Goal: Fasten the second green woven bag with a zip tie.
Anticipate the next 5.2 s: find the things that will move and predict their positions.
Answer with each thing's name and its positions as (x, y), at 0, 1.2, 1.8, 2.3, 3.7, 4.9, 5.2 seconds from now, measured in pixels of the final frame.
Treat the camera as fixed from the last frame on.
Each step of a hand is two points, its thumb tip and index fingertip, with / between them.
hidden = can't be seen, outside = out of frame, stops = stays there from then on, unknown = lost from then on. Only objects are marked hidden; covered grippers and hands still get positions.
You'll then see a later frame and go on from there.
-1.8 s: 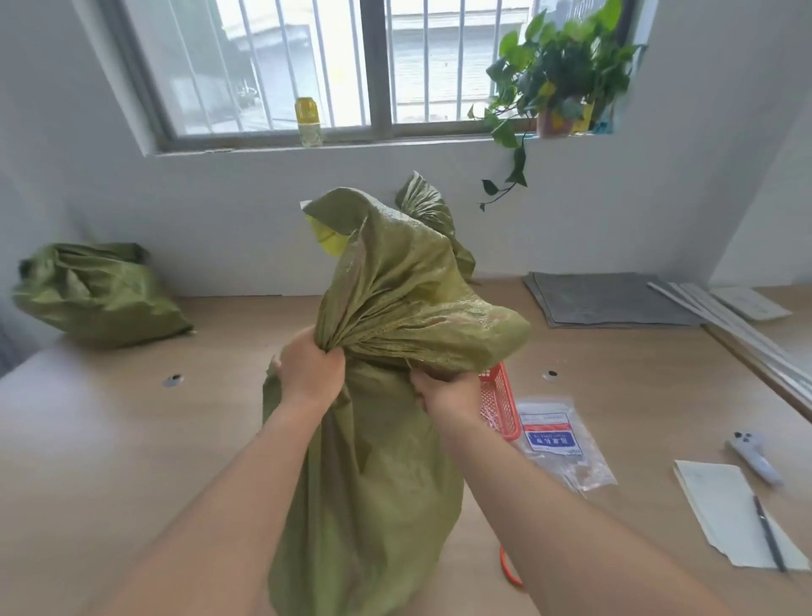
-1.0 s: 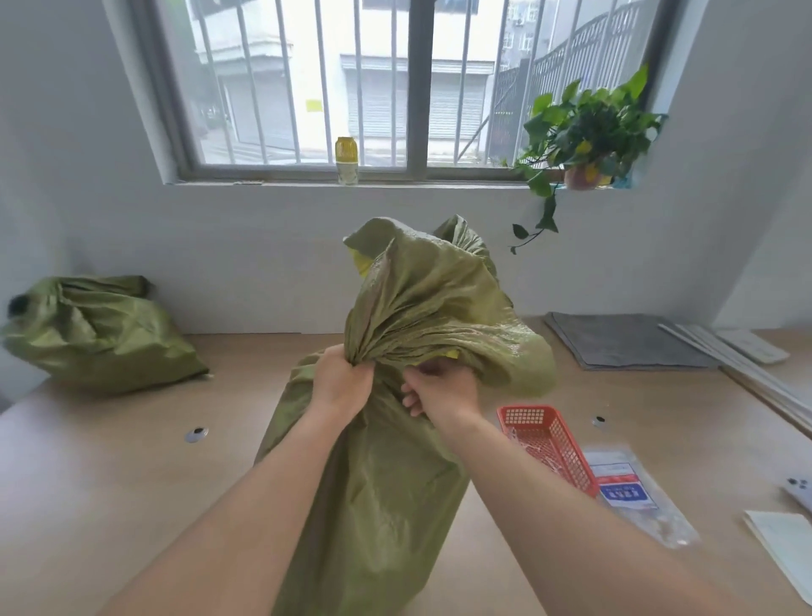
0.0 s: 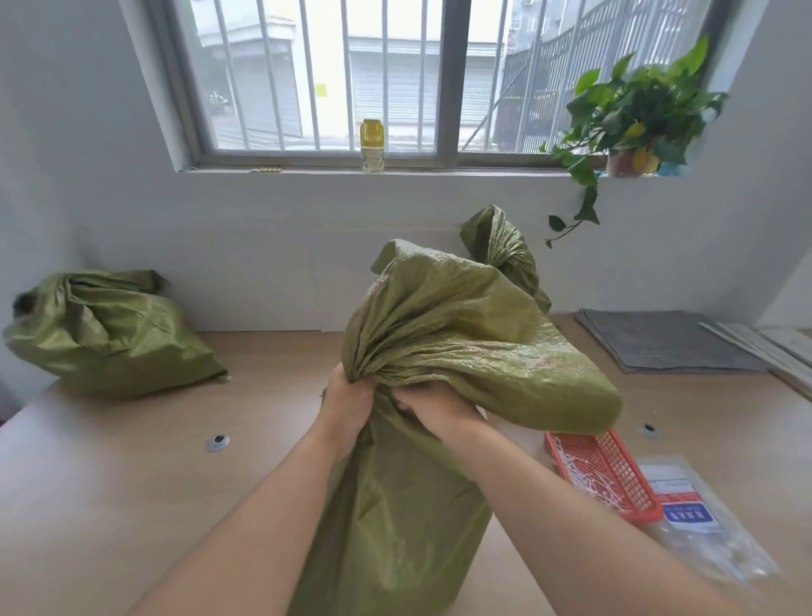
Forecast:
green woven bag: (406, 445) (406, 451) (402, 458) (402, 459) (395, 476) (406, 489) (404, 499)
left hand: (379, 377)/(395, 366) (384, 385)/(394, 370) (382, 394)/(394, 377) (392, 394)/(402, 389) (339, 371)/(353, 374) (365, 390)/(360, 394) (349, 394)/(357, 398)
right hand: (396, 393)/(405, 404) (399, 384)/(402, 397) (410, 393)/(404, 403) (424, 398)/(411, 414) (378, 399)/(384, 416) (396, 412)/(398, 406) (397, 428)/(387, 434)

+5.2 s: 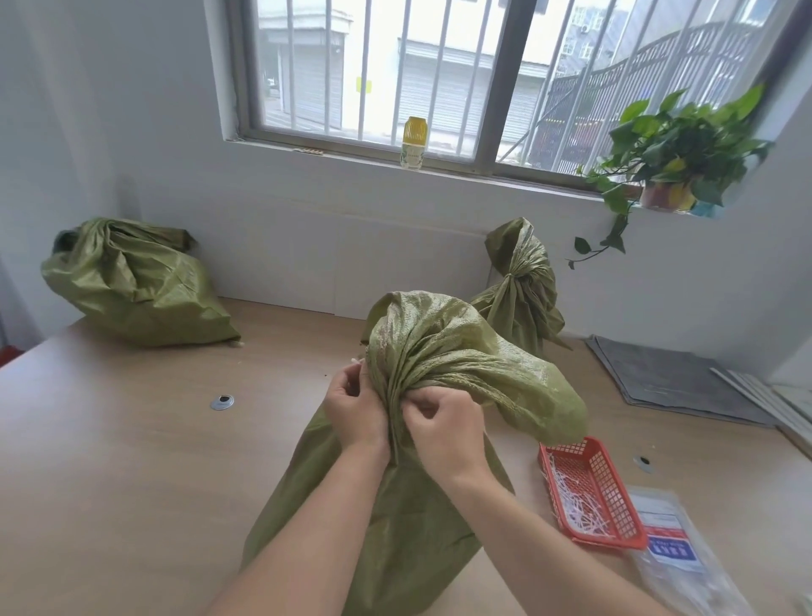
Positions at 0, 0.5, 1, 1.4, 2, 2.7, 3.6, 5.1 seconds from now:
green woven bag: (403, 470) (406, 479) (408, 483) (406, 491) (405, 491) (407, 495) (393, 494) (391, 499)
white zip tie: (357, 363) (363, 366) (367, 395) (379, 373) stops
left hand: (365, 365)/(372, 370) (365, 366)/(372, 369) (378, 376)/(381, 367) (378, 363)/(375, 361) (384, 370)/(383, 365) (386, 370)/(390, 367) (382, 357)/(376, 368) (371, 352)/(362, 374)
right hand: (407, 401)/(397, 405) (397, 417)/(381, 405) (369, 384)/(367, 389) (383, 362)/(382, 370) (382, 363)/(384, 369) (388, 361)/(393, 367) (387, 366)/(389, 368) (392, 376)/(395, 370)

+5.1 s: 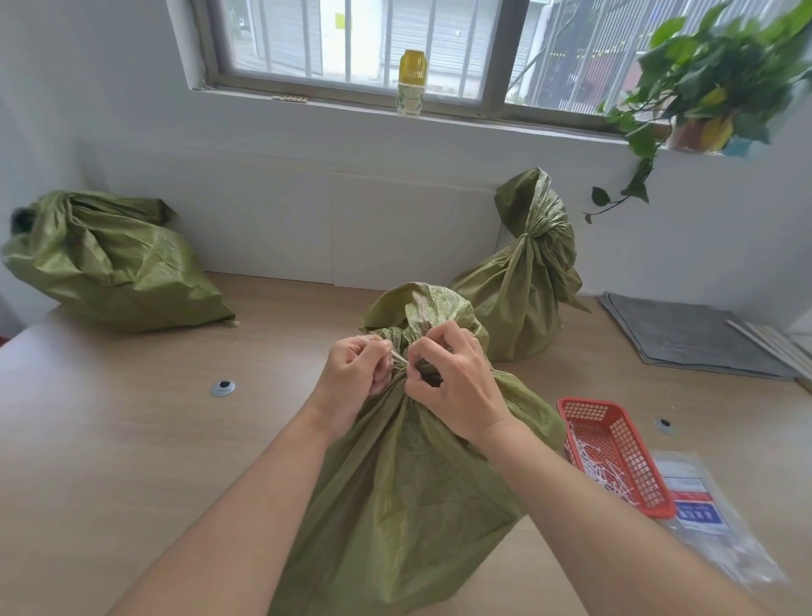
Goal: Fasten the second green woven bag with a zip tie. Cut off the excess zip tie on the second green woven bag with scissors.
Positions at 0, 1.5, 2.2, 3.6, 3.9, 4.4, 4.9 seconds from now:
green woven bag: (406, 472) (352, 389) stops
white zip tie: (398, 358) (299, 297) stops
left hand: (387, 343)/(378, 373) (337, 330)/(352, 348) (446, 396)/(451, 406) outside outside (700, 606)/(688, 606) (744, 581)/(737, 580)
right hand: (412, 371)/(415, 364) (433, 334)/(424, 332) (530, 404)/(504, 400) outside outside outside outside

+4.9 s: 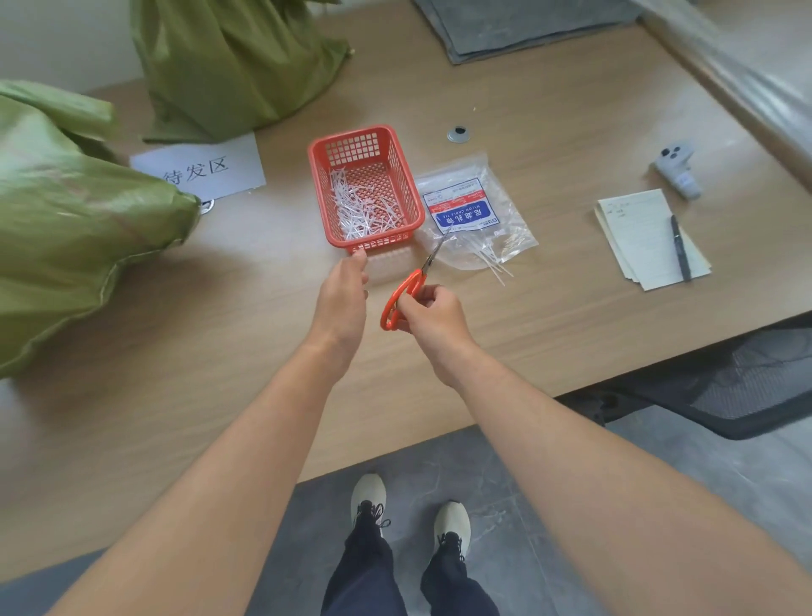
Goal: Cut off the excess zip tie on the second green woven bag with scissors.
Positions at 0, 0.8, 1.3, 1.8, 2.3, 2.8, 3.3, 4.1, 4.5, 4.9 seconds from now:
green woven bag: (76, 222) (76, 222) (76, 222) (76, 222) (76, 222) (76, 222) (76, 222) (76, 222) (76, 270) (50, 271)
orange-handled scissors: (411, 286) outside hidden hidden hidden outside outside outside outside outside
left hand: (359, 254)/(378, 257) outside/(82, 75) unknown
right hand: (396, 299)/(402, 299) (181, 161)/(197, 166) outside outside outside outside outside outside outside outside

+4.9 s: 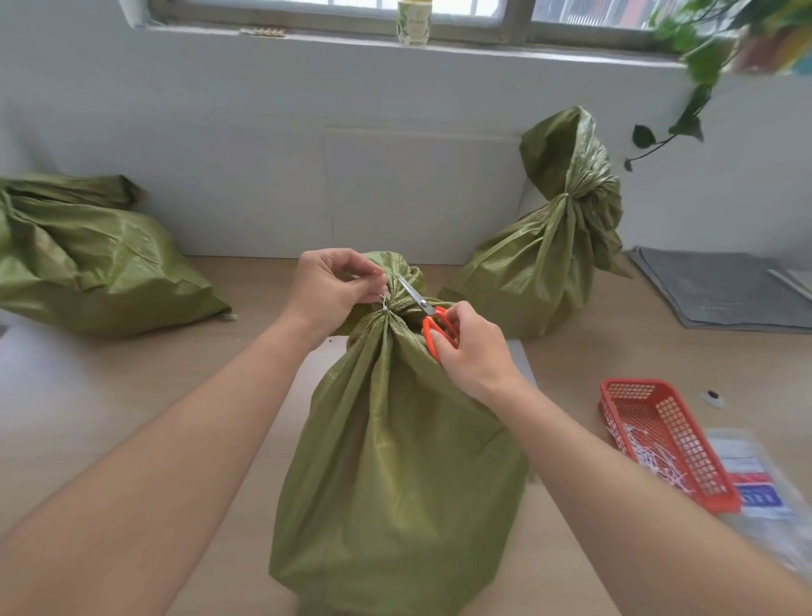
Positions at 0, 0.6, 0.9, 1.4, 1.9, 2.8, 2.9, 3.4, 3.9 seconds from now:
green woven bag: (400, 451) (398, 452) (400, 455) (399, 451) (400, 450) (389, 424) stops
white zip tie: (386, 306) (404, 310) (407, 312) (412, 316) (415, 322) (401, 331) (401, 331) hidden hidden
orange-handled scissors: (431, 318) (455, 343) (454, 340) (459, 338) (463, 346) (463, 358) (468, 359) (475, 358) (555, 423)
short white zip tie tail: hidden hidden hidden hidden hidden (421, 310) (421, 308) (431, 310) (515, 383)
left hand: (383, 285)/(378, 278) (401, 289)/(396, 281) (405, 290)/(399, 281) (407, 294)/(401, 284) (410, 297)/(404, 289) (411, 297)/(397, 292) (410, 295)/(398, 290) (427, 302)/(415, 297) (506, 357)/(500, 357)
right hand: (431, 329)/(442, 327) (459, 354)/(467, 343) (459, 352)/(469, 340) (463, 348)/(474, 338) (465, 358)/(479, 346) (475, 362)/(471, 352) (479, 364)/(476, 357) (472, 360)/(485, 380) (538, 419)/(539, 421)

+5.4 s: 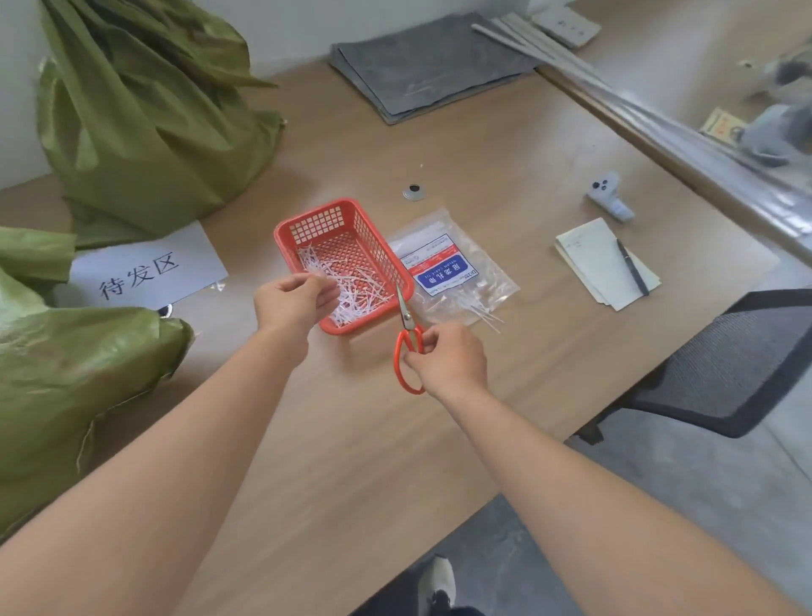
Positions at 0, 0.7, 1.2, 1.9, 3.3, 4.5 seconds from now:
green woven bag: (70, 368) (70, 368) (70, 368) (70, 368) (70, 368) (58, 412)
orange-handled scissors: (409, 335) (408, 376) (405, 378) (410, 411) hidden hidden
left hand: (326, 283)/(328, 283) (322, 276)/(330, 276) (318, 291)/(329, 287) (263, 265)/(273, 259) outside outside
right hand: (402, 352)/(411, 356) (416, 372)/(420, 372) (407, 363)/(418, 366) (380, 273)/(377, 297) outside outside

